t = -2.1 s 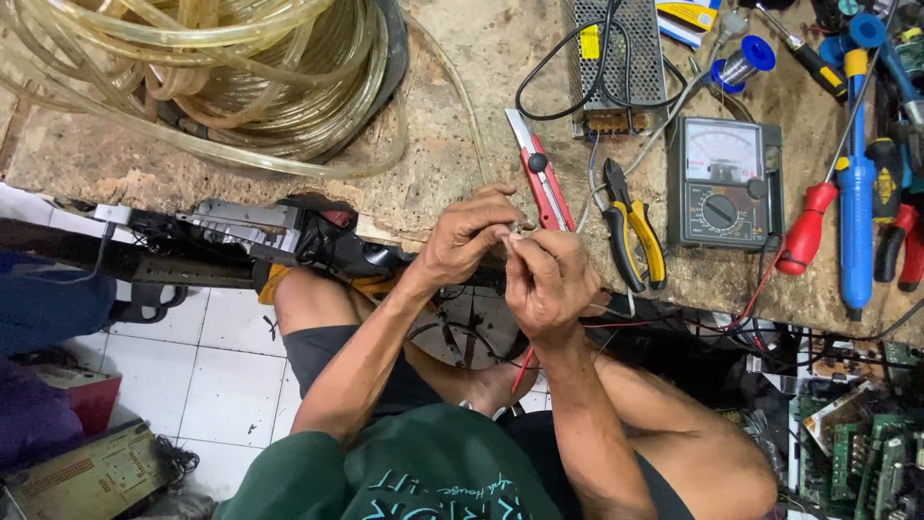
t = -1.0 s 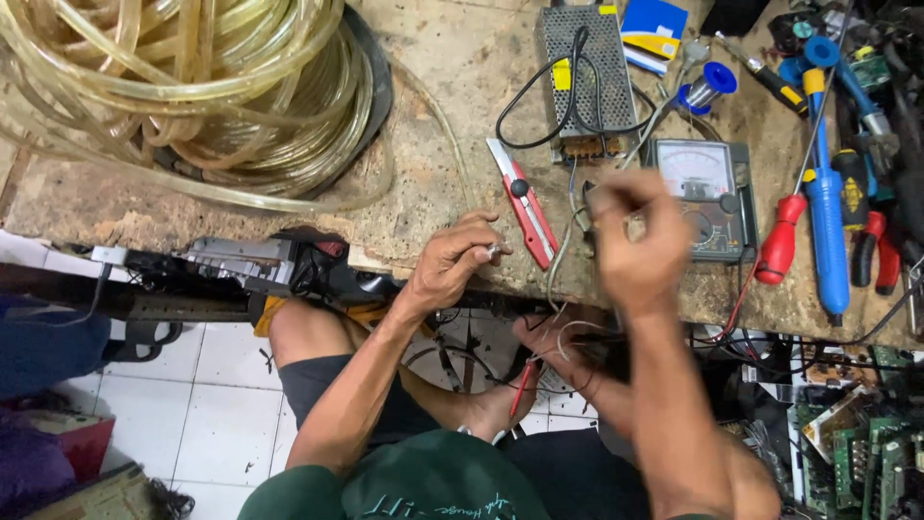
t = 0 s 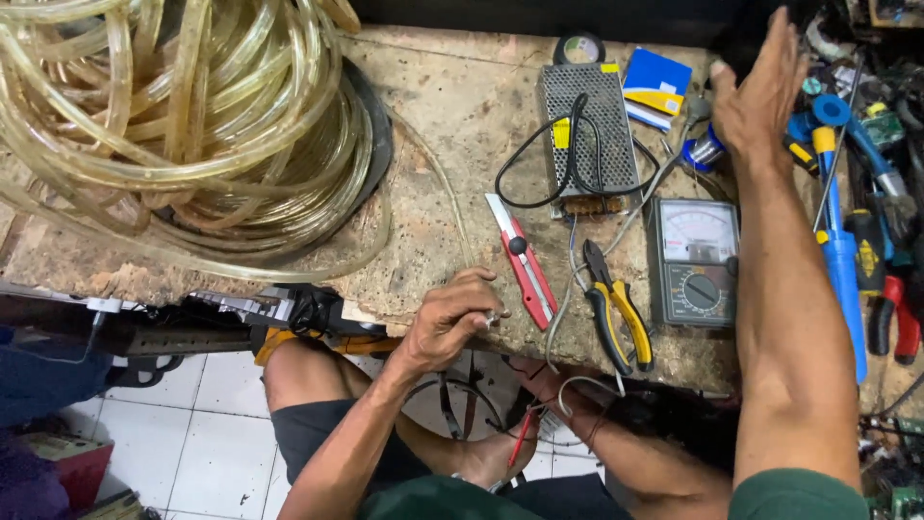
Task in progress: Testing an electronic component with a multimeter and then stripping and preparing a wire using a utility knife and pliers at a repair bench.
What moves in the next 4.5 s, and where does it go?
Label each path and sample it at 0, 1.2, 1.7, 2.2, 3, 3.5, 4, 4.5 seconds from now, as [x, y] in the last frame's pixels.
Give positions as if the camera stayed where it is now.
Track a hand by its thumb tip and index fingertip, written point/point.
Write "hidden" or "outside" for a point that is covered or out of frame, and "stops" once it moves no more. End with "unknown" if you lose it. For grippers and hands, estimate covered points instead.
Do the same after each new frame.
clear yellowish rope light strand: [462, 238] [464, 241] [453, 223] [455, 217] [458, 215] [459, 224] [450, 254] [452, 254]
left hand: [484, 323]/[504, 315] [497, 293]/[514, 294] [496, 295]/[512, 291] [500, 292]/[514, 288] [499, 292]/[514, 285] [498, 295]/[515, 287] [491, 316]/[501, 317] [490, 306]/[502, 304]
right hand: [721, 71]/[783, 10] [623, 296]/[614, 277] [733, 61]/outside [730, 34]/outside [703, 34]/outside [700, 119]/[753, 70] [506, 345]/[519, 304] [501, 326]/[505, 311]

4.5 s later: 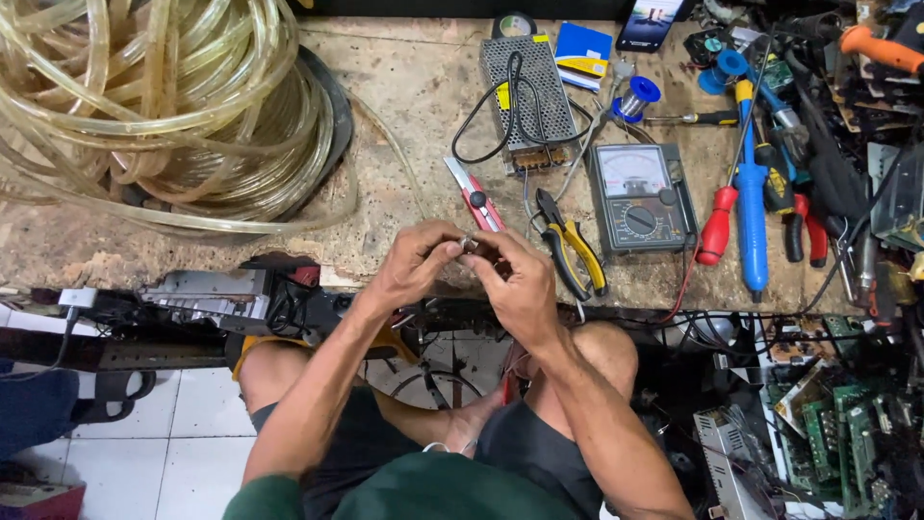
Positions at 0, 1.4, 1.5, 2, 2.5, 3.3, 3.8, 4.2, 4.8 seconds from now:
clear yellowish rope light strand: [419, 198] [419, 216] [418, 220] [419, 228] [411, 208] stops
left hand: [459, 246]/[469, 246] [445, 275]/[453, 289] [445, 288]/[446, 296] [464, 289]/[451, 296] [463, 273]/[452, 274] stops
right hand: [468, 253]/[471, 239] [454, 272]/[460, 263] [446, 277]/[453, 270] [453, 274]/[461, 273] [462, 262]/[463, 249] stops

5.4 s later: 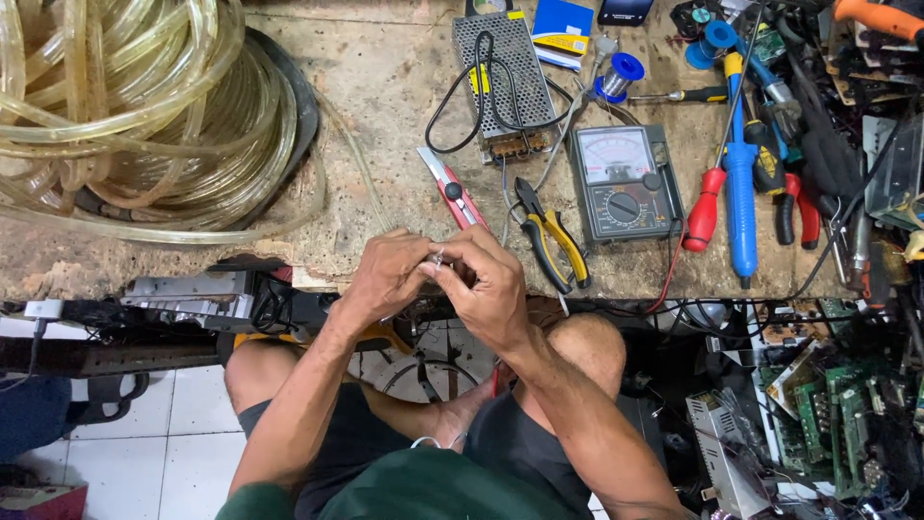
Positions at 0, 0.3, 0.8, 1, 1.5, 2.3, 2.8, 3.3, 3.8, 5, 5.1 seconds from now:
clear yellowish rope light strand: [378, 205] [378, 205] [378, 205] [379, 206] [372, 215] [403, 216] [402, 211] [399, 203] stops
left hand: [433, 267]/[426, 267] [432, 270]/[426, 269] [433, 269]/[425, 269] [433, 269]/[424, 269] [442, 268]/[430, 266] [426, 256]/[447, 274] [428, 237]/[440, 281] [417, 228]/[422, 280] [423, 233]/[421, 284] [407, 224]/[418, 278] [407, 224]/[418, 278]
right hand: [429, 260]/[429, 245] [430, 262]/[427, 246] [429, 262]/[429, 246] [428, 260]/[430, 247] [429, 259]/[425, 247] [414, 277]/[422, 253] [430, 263]/[432, 252] [421, 262]/[427, 259] [414, 268]/[418, 256] [417, 255]/[427, 257] [415, 256]/[427, 256]

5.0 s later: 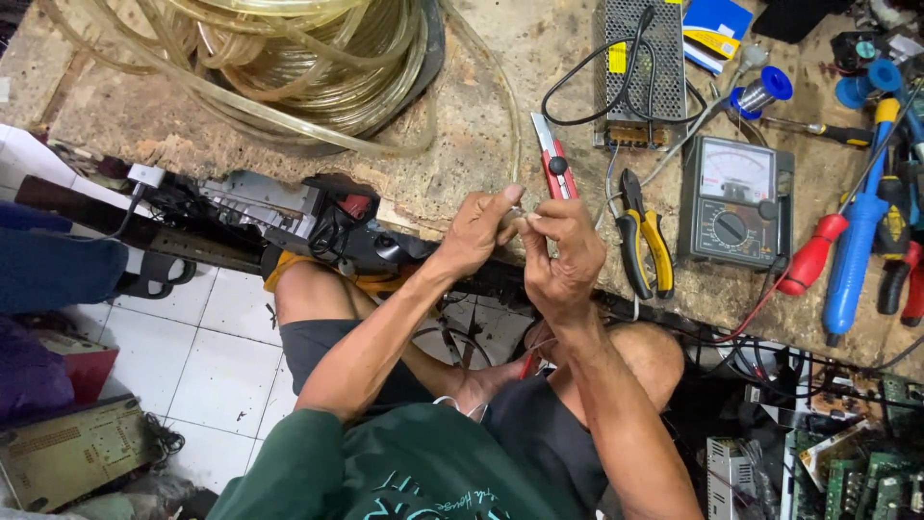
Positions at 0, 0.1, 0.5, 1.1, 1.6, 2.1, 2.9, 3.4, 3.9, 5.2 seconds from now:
clear yellowish rope light strand: [517, 159] [517, 159] [515, 162] [516, 161] [512, 160] [508, 161] [506, 180] [506, 182] [509, 172] [511, 176]
left hand: [513, 186]/[506, 241] [514, 185]/[506, 242] [521, 187]/[512, 244] [518, 191]/[506, 244] [502, 189]/[509, 226] [486, 196]/[494, 186] [478, 224]/[486, 219] [475, 225]/[486, 224] [478, 201]/[496, 199] [502, 216]/[499, 208]
right hand: [521, 218]/[531, 222] [520, 218]/[532, 221] [520, 221]/[533, 210] [515, 225]/[543, 202] [499, 226]/[509, 220] [495, 226]/[496, 214] [489, 230]/[489, 215] [496, 233]/[494, 223] [506, 214]/[503, 213] [507, 221]/[510, 228]

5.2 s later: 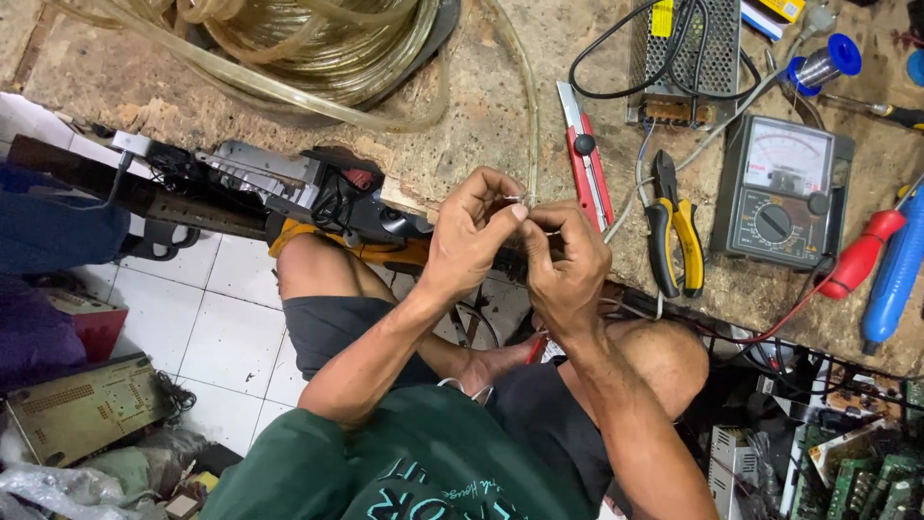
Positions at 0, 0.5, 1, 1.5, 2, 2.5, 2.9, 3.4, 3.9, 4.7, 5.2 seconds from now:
clear yellowish rope light strand: [533, 162] [534, 160] [534, 156] [548, 141] [543, 146] [544, 150] [545, 135] [519, 135] [507, 132] [507, 147] [497, 118]
red utility knife: [585, 156] [585, 156] [585, 156] [585, 156] [585, 156] [585, 156] [585, 157] [572, 170] [637, 182] [645, 191] [596, 292]
left hand: [519, 207]/[517, 197] [516, 204]/[514, 200] [525, 205]/[532, 197] [541, 182]/[559, 177] [558, 188]/[580, 180] [550, 206]/[574, 186] [528, 185]/[555, 173] [527, 191]/[549, 185] [541, 197]/[548, 213] [546, 212]/[564, 209] [538, 222]/[523, 224]
right hand: [525, 214]/[528, 221] [522, 215]/[523, 221] [530, 210]/[533, 219] [576, 199]/[573, 196] [580, 190]/[587, 190] [588, 193]/[594, 195] [577, 189]/[596, 177] [559, 197]/[585, 184] [630, 202]/[643, 182] [607, 210]/[633, 183] [583, 311]/[594, 273]

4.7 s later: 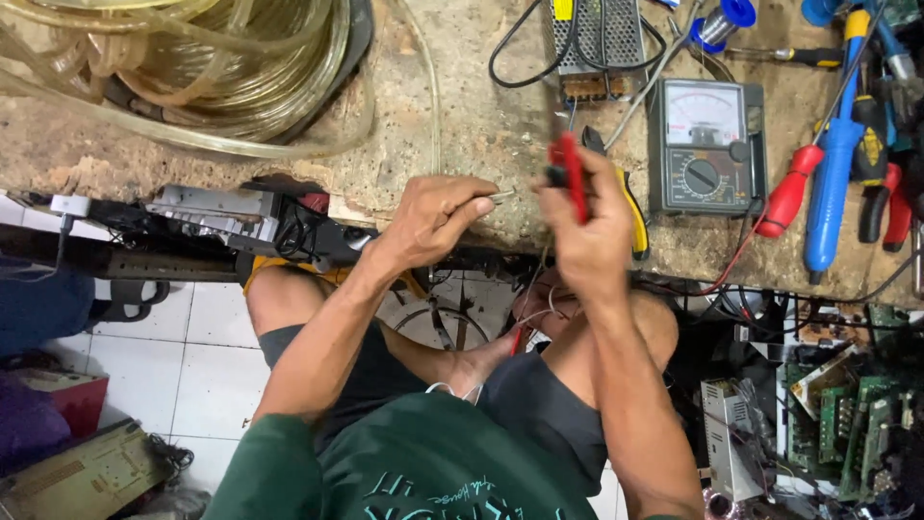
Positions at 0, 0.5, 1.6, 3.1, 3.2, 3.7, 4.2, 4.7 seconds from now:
clear yellowish rope light strand: [437, 147] [428, 122] [434, 113] [432, 119] stops
red utility knife: [567, 166] [548, 271] [522, 264] stops
left hand: [486, 203]/[504, 198] [485, 214]/[473, 219] [518, 195]/[469, 190] [525, 192]/[481, 185] stops
right hand: [538, 190]/[559, 161] [541, 291]/[545, 254] [517, 290]/[527, 252] [512, 290]/[535, 285] [509, 288]/[533, 288] [512, 291]/[538, 288] [519, 284]/[533, 290] [515, 287]/[533, 273]

